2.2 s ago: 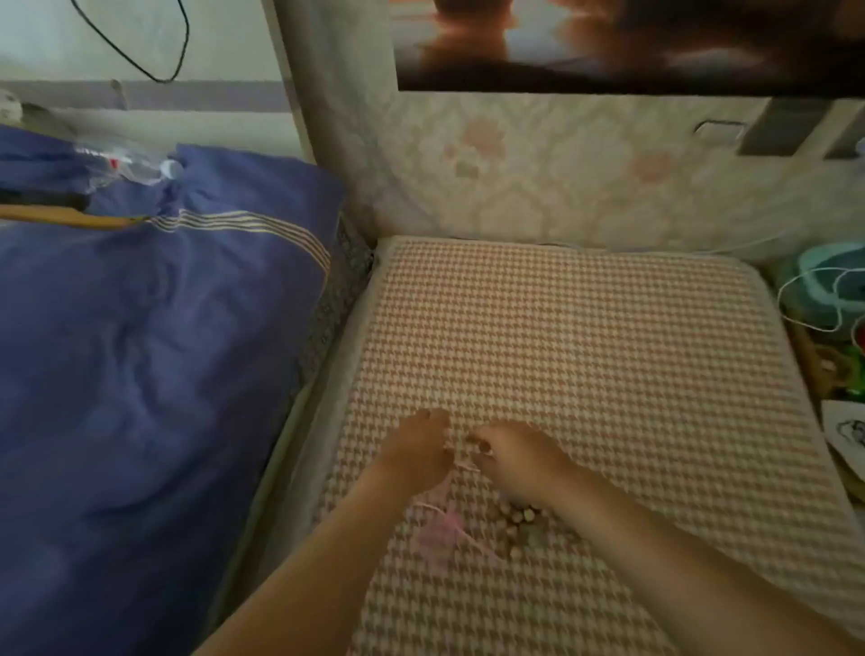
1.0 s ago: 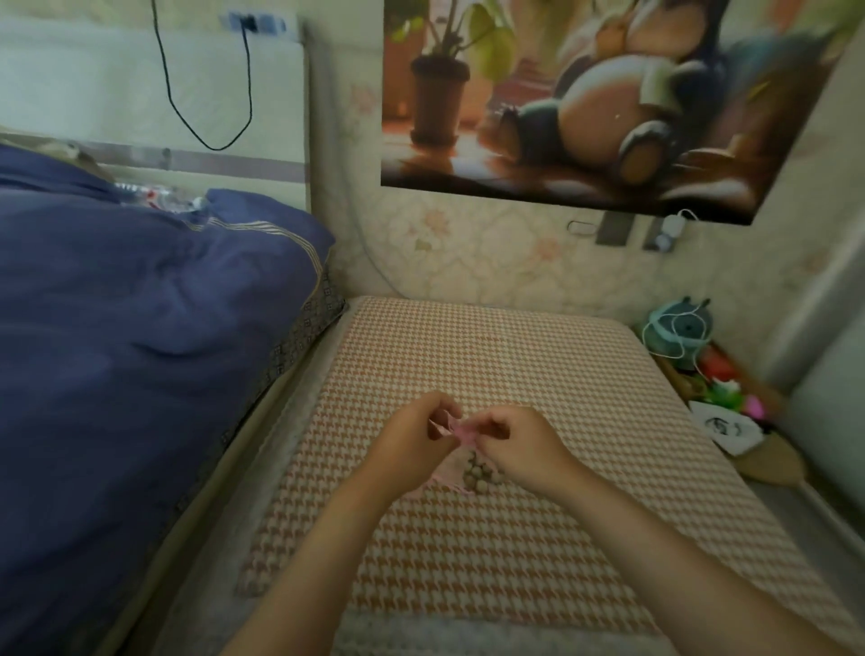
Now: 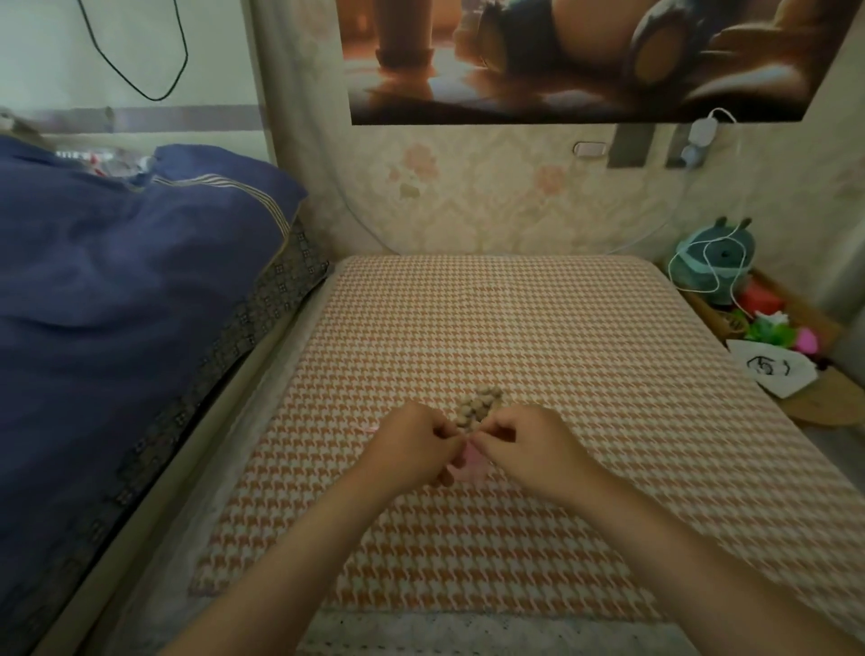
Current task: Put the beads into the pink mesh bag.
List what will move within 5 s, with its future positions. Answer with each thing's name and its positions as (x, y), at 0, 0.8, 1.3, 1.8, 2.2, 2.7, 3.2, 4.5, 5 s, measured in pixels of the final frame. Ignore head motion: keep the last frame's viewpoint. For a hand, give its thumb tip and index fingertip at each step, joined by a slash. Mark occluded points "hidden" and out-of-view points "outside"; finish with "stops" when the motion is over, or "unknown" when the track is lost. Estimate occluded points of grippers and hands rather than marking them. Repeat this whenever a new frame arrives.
pink mesh drawstring bag: (472, 460) (447, 453) (454, 456) (454, 470) (446, 477) (471, 493) (465, 482) (364, 448) (406, 425)
left hand: (458, 438)/(461, 459) (435, 428)/(441, 444) (434, 427)/(461, 439) (455, 439)/(457, 441) (463, 444)/(458, 446) (462, 450)/(458, 452) (456, 465)/(445, 455) (334, 412)/(355, 423) (377, 402)/(395, 409)
right hand: (468, 432)/(467, 445) (452, 428)/(453, 441) (472, 437)/(460, 442) (466, 440)/(470, 439) (453, 463)/(465, 457) (465, 482)/(479, 476) (472, 475)/(482, 464) (384, 422)/(387, 420) (445, 401)/(434, 398)

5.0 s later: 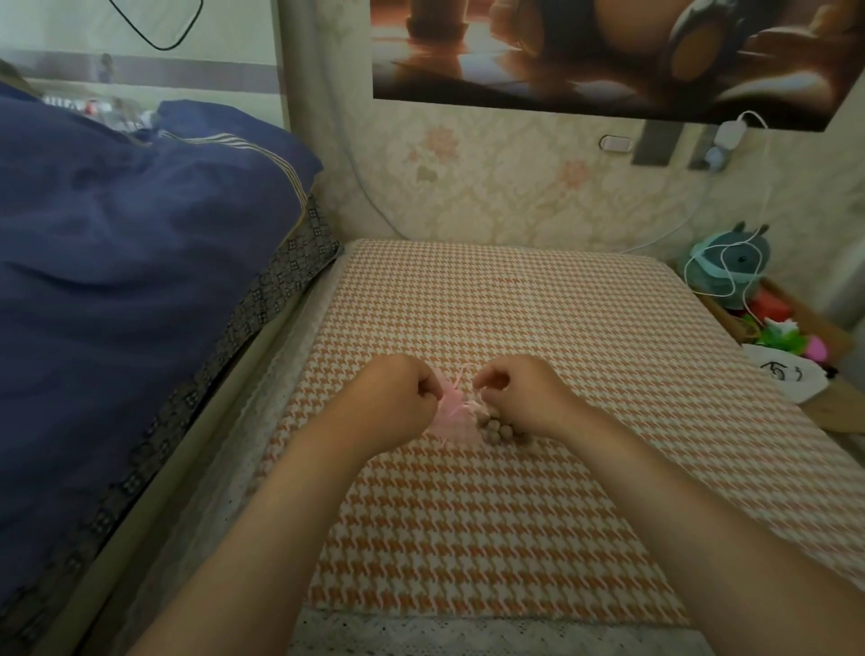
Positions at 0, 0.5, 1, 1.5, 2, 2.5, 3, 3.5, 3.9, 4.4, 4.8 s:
pink mesh drawstring bag: (453, 414) (475, 414) (512, 441) (516, 456) (532, 450) (536, 450) (533, 448) (500, 435) (502, 438) (513, 441) (500, 438)
left hand: (423, 388)/(439, 397) (450, 400)/(459, 389) (495, 414)/(496, 414) (501, 412)/(508, 409) (483, 425)/(494, 410) (539, 381)/(535, 373) (525, 402)/(510, 423) (492, 405)/(501, 403) (495, 399)/(506, 401) (504, 404)/(514, 403) (492, 401)/(500, 395)
right hand: (484, 391)/(472, 387) (498, 424)/(505, 431) (494, 406)/(492, 400) (522, 411)/(538, 436) (548, 405)/(553, 431) (545, 399)/(545, 422) (547, 398)/(531, 406) (536, 444)/(525, 437) (536, 400)/(531, 393) (527, 395)/(520, 384) (535, 430)/(536, 431)

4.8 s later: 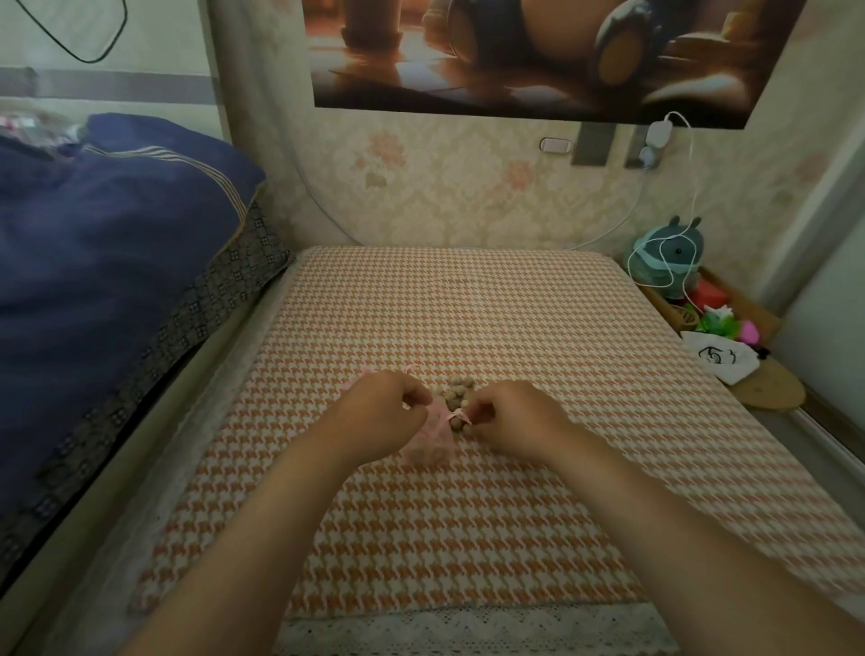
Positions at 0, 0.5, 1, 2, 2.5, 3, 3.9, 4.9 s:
pink mesh drawstring bag: (430, 436) (431, 435) (432, 437) (470, 420) (472, 422) (472, 421) (425, 419) (419, 415)
left hand: (420, 400)/(431, 393) (428, 400)/(437, 392) (432, 403)/(439, 393) (429, 419)/(436, 422) (477, 389)/(473, 384) (460, 386)/(468, 388) (413, 393)/(420, 383) (403, 389)/(409, 383)
right hand: (468, 425)/(468, 426) (460, 385)/(463, 379) (434, 396)/(432, 400) (479, 386)/(484, 412) (479, 387)/(481, 410) (477, 390)/(479, 414) (451, 417)/(455, 416) (446, 387)/(440, 381)

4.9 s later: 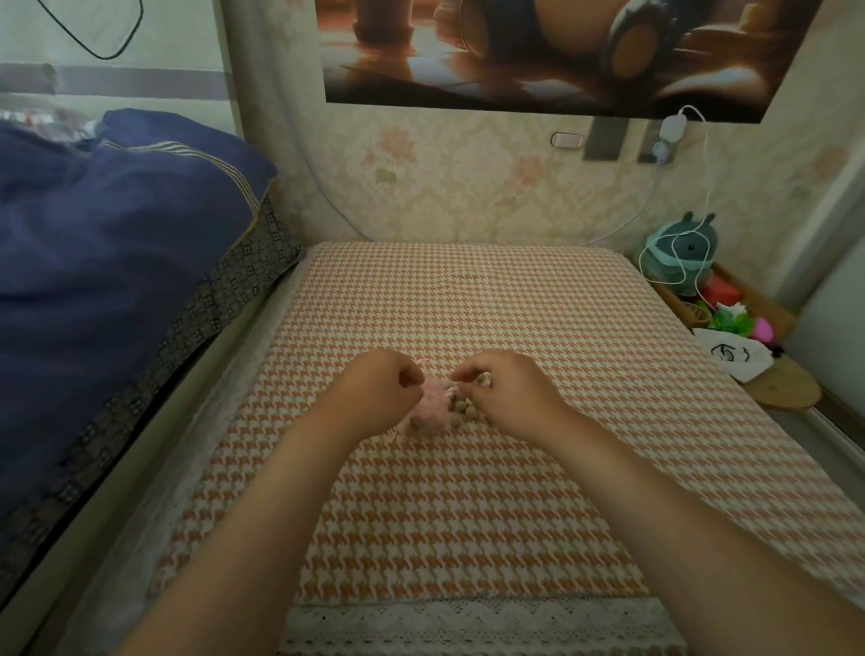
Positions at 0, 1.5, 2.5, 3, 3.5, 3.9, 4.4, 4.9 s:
pink mesh drawstring bag: (431, 408) (456, 428) (480, 417) (487, 420) (475, 417) (455, 416) (462, 411) (463, 413)
left hand: (416, 382)/(421, 376) (450, 395)/(467, 393) (445, 392)/(451, 391) (492, 386)/(493, 383) (458, 384)/(470, 388) (440, 383)/(456, 382) (450, 386)/(463, 380) (445, 383)/(457, 395)
right hand: (458, 380)/(452, 374) (458, 392)/(455, 403) (494, 382)/(495, 404) (498, 385)/(490, 406) (508, 388)/(493, 389) (495, 412)/(479, 412) (466, 363)/(465, 356) (464, 378)/(459, 374)

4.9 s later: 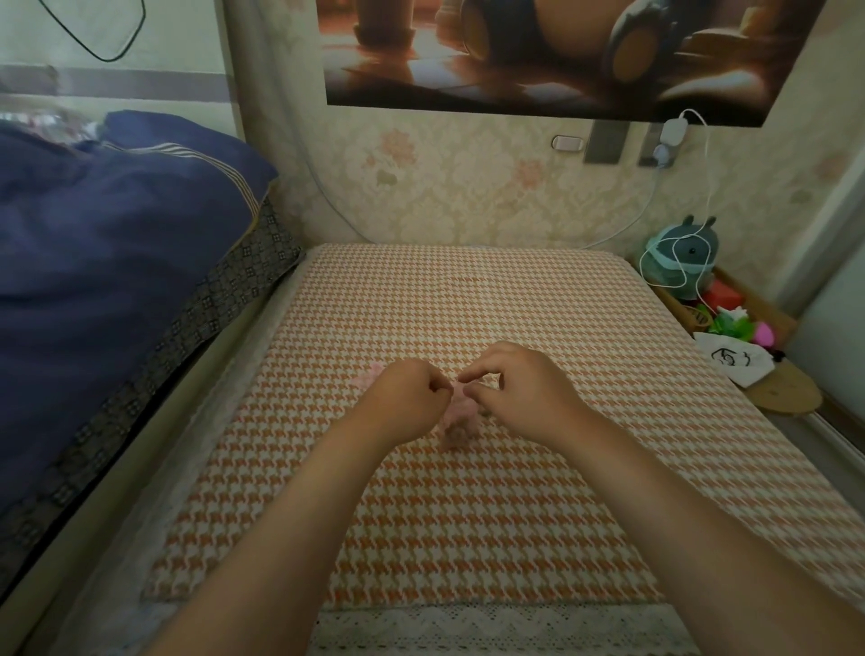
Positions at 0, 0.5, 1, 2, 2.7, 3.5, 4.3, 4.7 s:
pink mesh drawstring bag: (459, 417) (440, 414) (436, 413) (451, 409) (486, 413) (493, 413) (474, 414) (468, 412)
left hand: (442, 386)/(454, 399) (426, 391)/(436, 388) (427, 388)/(438, 375) (450, 385)/(462, 382) (455, 406)/(463, 414) (492, 385)/(497, 382) (471, 394)/(475, 387) (465, 387)/(469, 380)
right hand: (461, 381)/(456, 377) (470, 407)/(462, 407) (462, 402)/(463, 401) (460, 376)/(473, 404) (496, 380)/(483, 401) (512, 377)/(492, 380) (513, 414)/(506, 422) (480, 369)/(478, 360)

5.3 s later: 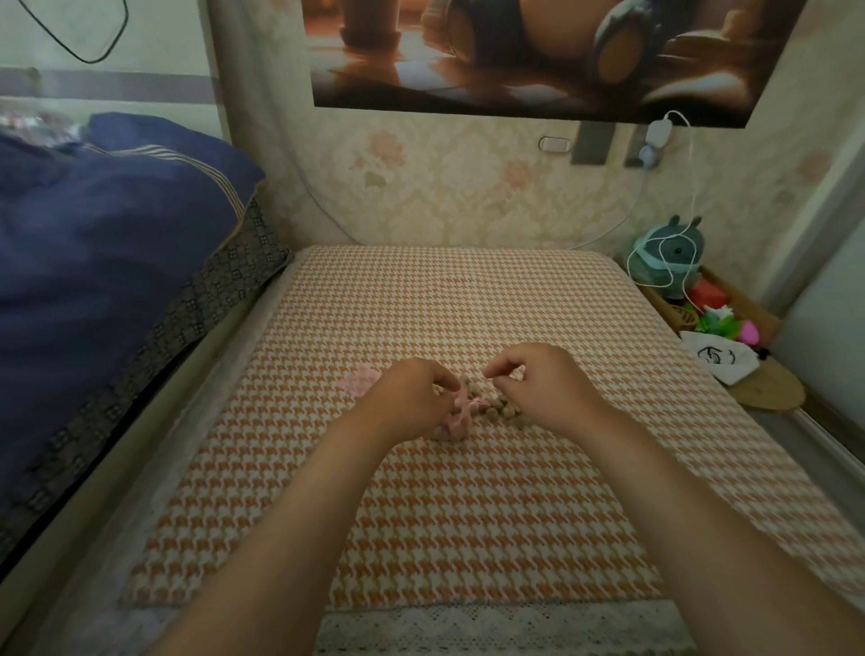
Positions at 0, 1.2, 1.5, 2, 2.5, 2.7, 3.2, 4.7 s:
left hand: (450, 388)/(458, 382) (446, 392)/(463, 388) (431, 375)/(445, 362) (430, 410)/(444, 380) (426, 397)/(435, 390) (428, 403)/(441, 402) (454, 366)/(453, 360) (446, 383)/(455, 376)
right hand: (493, 374)/(483, 373) (445, 390)/(446, 388) (457, 386)/(467, 406) (453, 380)/(464, 405) (449, 383)/(457, 404) (448, 385)/(450, 403) (468, 385)/(463, 405) (483, 380)/(480, 378)

